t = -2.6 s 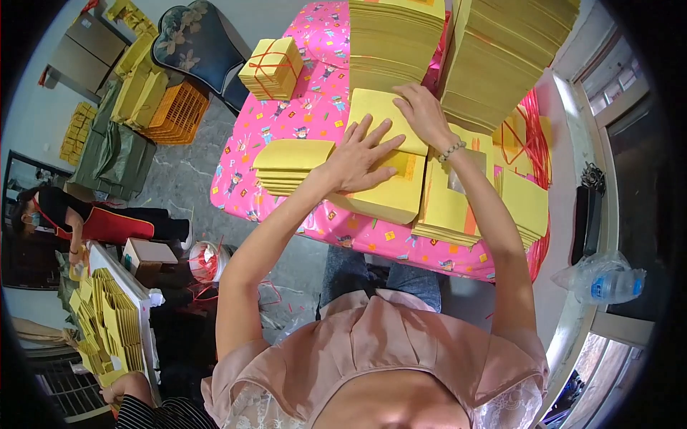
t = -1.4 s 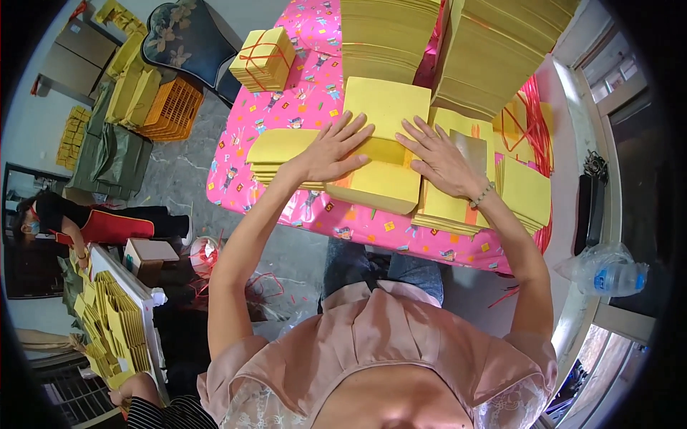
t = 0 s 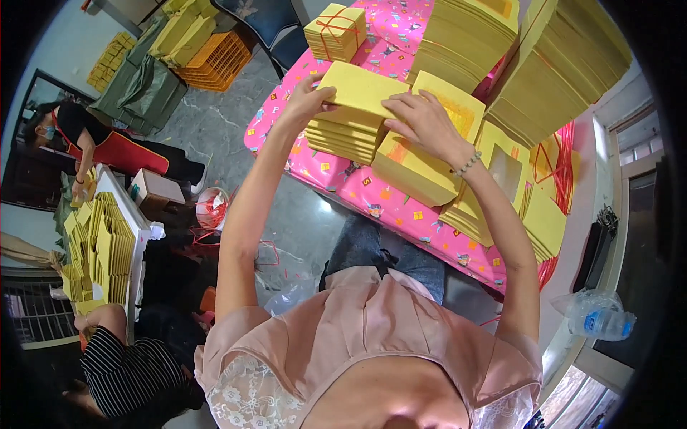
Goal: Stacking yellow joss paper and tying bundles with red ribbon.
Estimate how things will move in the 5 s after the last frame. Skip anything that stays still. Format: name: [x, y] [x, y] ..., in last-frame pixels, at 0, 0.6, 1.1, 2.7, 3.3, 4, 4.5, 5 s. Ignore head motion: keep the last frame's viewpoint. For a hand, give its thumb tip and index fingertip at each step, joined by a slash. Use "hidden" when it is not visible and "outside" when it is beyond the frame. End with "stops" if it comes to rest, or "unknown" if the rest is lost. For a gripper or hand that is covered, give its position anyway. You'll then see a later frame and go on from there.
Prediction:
yellow joss paper sheaf with gold foil: [362, 90] [342, 115] [343, 118] hidden hidden hidden hidden hidden
yellow joss paper sheaf with gold foil: [451, 109] [451, 109] [451, 109] [435, 123] [436, 123] [436, 114] [440, 106] [441, 109]
left hand: [336, 88]/[330, 77] [319, 116]/[317, 108] [316, 120]/[313, 110] [355, 129]/[351, 115] [353, 115]/[351, 108] [363, 101]/[362, 93] [440, 137]/[454, 111] [438, 144]/[453, 114]
right hand: [391, 122]/[389, 103] [371, 125]/[374, 129] [371, 130]/[366, 129] [428, 168]/[433, 168] [430, 162]/[433, 163] [445, 132]/[449, 134] [456, 87]/[461, 94] [450, 90]/[451, 86]

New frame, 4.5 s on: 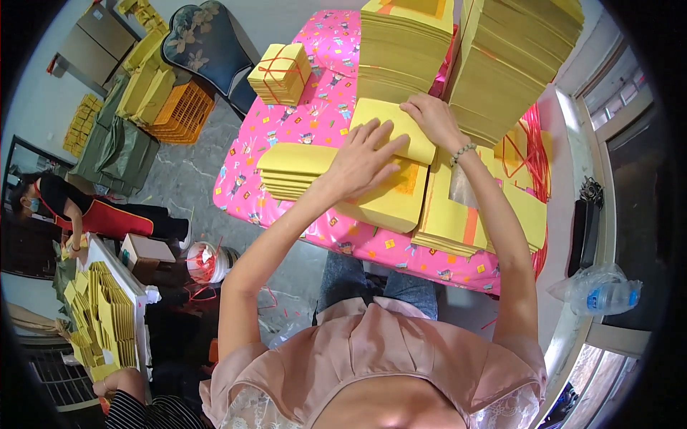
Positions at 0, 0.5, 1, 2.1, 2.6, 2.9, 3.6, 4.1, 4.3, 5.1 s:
yellow joss paper sheaf with gold foil: [393, 129] [395, 131] [396, 132] [394, 132] [394, 134] [393, 135] [394, 129] [387, 116] [344, 106] [303, 157]
left hand: [395, 164]/[404, 134] [395, 171]/[405, 137] [398, 174]/[408, 140] [397, 177]/[405, 145] [384, 181]/[392, 148] [376, 184]/[386, 152] [380, 166]/[385, 146] [372, 131]/[385, 120] [326, 123]/[337, 113] [290, 181]/[298, 169]
right hand: [404, 106]/[412, 111] [399, 110]/[401, 105] [399, 111]/[401, 105] [413, 188]/[408, 153] unknown

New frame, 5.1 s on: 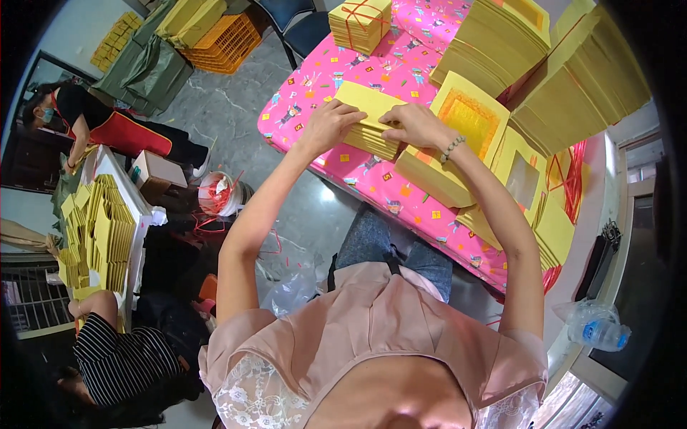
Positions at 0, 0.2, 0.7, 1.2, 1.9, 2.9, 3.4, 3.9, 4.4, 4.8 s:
stack of folded yellow joss paper: [369, 135] [369, 135] [369, 118] [371, 119] [370, 119] [355, 112] [354, 112] [356, 110] [355, 114] [347, 124]
left hand: [351, 125]/[363, 115] [353, 130]/[362, 118] [364, 113]/[376, 92] [370, 116]/[380, 93] [368, 111]/[339, 72] [355, 108]/[313, 67] [340, 96]/[312, 85] [341, 98]/[321, 89] [333, 104]/[303, 112] [336, 114]/[335, 114]
right hand: [386, 134]/[383, 121] [384, 131]/[387, 129] [357, 158]/[349, 131] [361, 150]/[361, 149] [354, 180]/[390, 160] [372, 118]/[407, 124] [368, 127]/[393, 131] [355, 123]/[389, 126] [373, 121]/[389, 125] [356, 141]/[376, 138]

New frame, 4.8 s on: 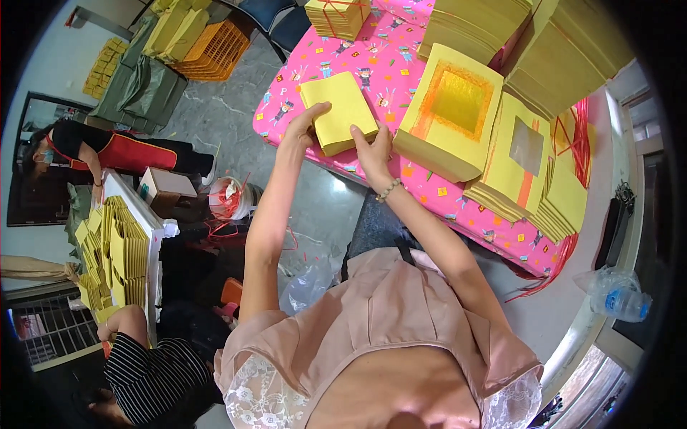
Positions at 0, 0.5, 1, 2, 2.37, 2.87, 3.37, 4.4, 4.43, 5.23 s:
stack of folded yellow joss paper: [338, 112] [301, 122] [458, 97] [555, 183] [546, 188] [545, 194] [551, 191] [522, 137] [524, 139] [534, 137]
stack of folded yellow joss paper: [561, 202] [561, 202] [561, 202] [561, 202] [561, 202] [556, 229] [560, 234] hidden hidden hidden
left hand: [328, 104]/[328, 104] [287, 115]/[289, 106] [473, 53]/[466, 58] [588, 180]/[574, 180] [575, 188]/[560, 187] [575, 191]/[562, 193] [580, 185]/[570, 190] [553, 117]/[545, 125] [555, 118]/[547, 126] [514, 112]/[520, 117]
right hand: [351, 127]/[373, 121] [340, 162]/[356, 140] [501, 232]/[509, 222] [525, 239]/[533, 237] [534, 237]/[535, 232] [549, 230]/[547, 226] [564, 229]/[560, 231] [550, 161]/[540, 162] [554, 163]/[541, 161] [567, 170]/[554, 155]

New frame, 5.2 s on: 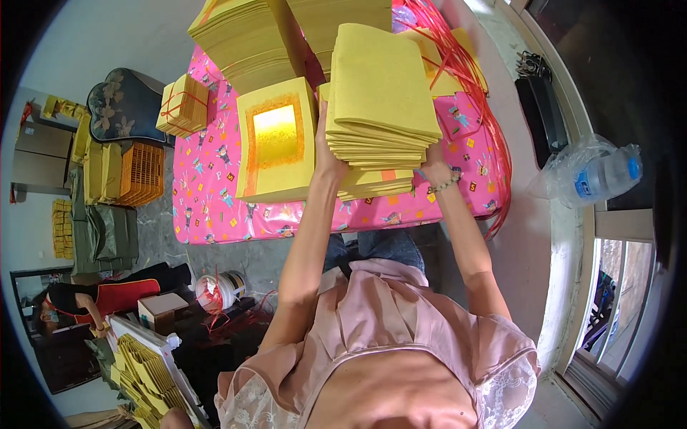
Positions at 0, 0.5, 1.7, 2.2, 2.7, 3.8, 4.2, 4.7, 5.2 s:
red ribbon strand: hidden hidden hidden hidden hidden hidden hidden [428, 59] outside
left hand: [320, 104]/[345, 95] [315, 97]/[346, 93] [334, 47]/[357, 53] [342, 60]/[365, 64] [337, 57]/[362, 60] [329, 56]/[355, 59] [313, 64]/[337, 72] [290, 59]/[316, 62] outside
right hand: [426, 101]/[416, 95] [435, 96]/[422, 82] [377, 160]/[411, 121] [379, 165]/[416, 125] [389, 162]/[415, 122] [470, 101]/[476, 94] [467, 85]/[474, 81] [438, 69]/[439, 71] outside

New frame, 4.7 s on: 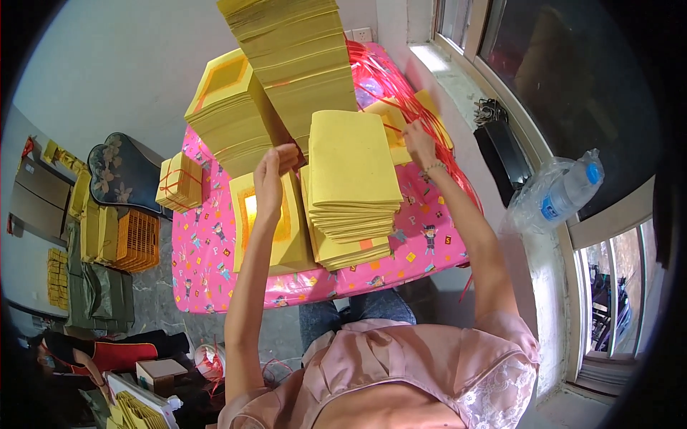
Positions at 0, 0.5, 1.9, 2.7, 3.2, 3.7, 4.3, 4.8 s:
stack of folded yellow joss paper: [353, 172] [353, 172] [353, 172] [353, 172] [347, 180] [337, 180] [322, 201] [325, 183]
red ribbon strand: [395, 127] [369, 43] [345, 145] [347, 154] [342, 154] [330, 163] [326, 230] [248, 137]
left hand: [272, 148]/[294, 148] [351, 46]/[374, 66] [264, 136]/[285, 130] [312, 184]/[314, 193] [318, 175]/[327, 179] [307, 175]/[323, 177] [278, 161]/[300, 158] [261, 145]/[276, 132]
right hand: [405, 135]/[406, 136] [383, 41]/[375, 27] [420, 134]/[407, 142] [387, 182]/[382, 191] [384, 183]/[379, 192] [385, 182]/[381, 185] [373, 142]/[366, 142] [345, 112]/[342, 112]

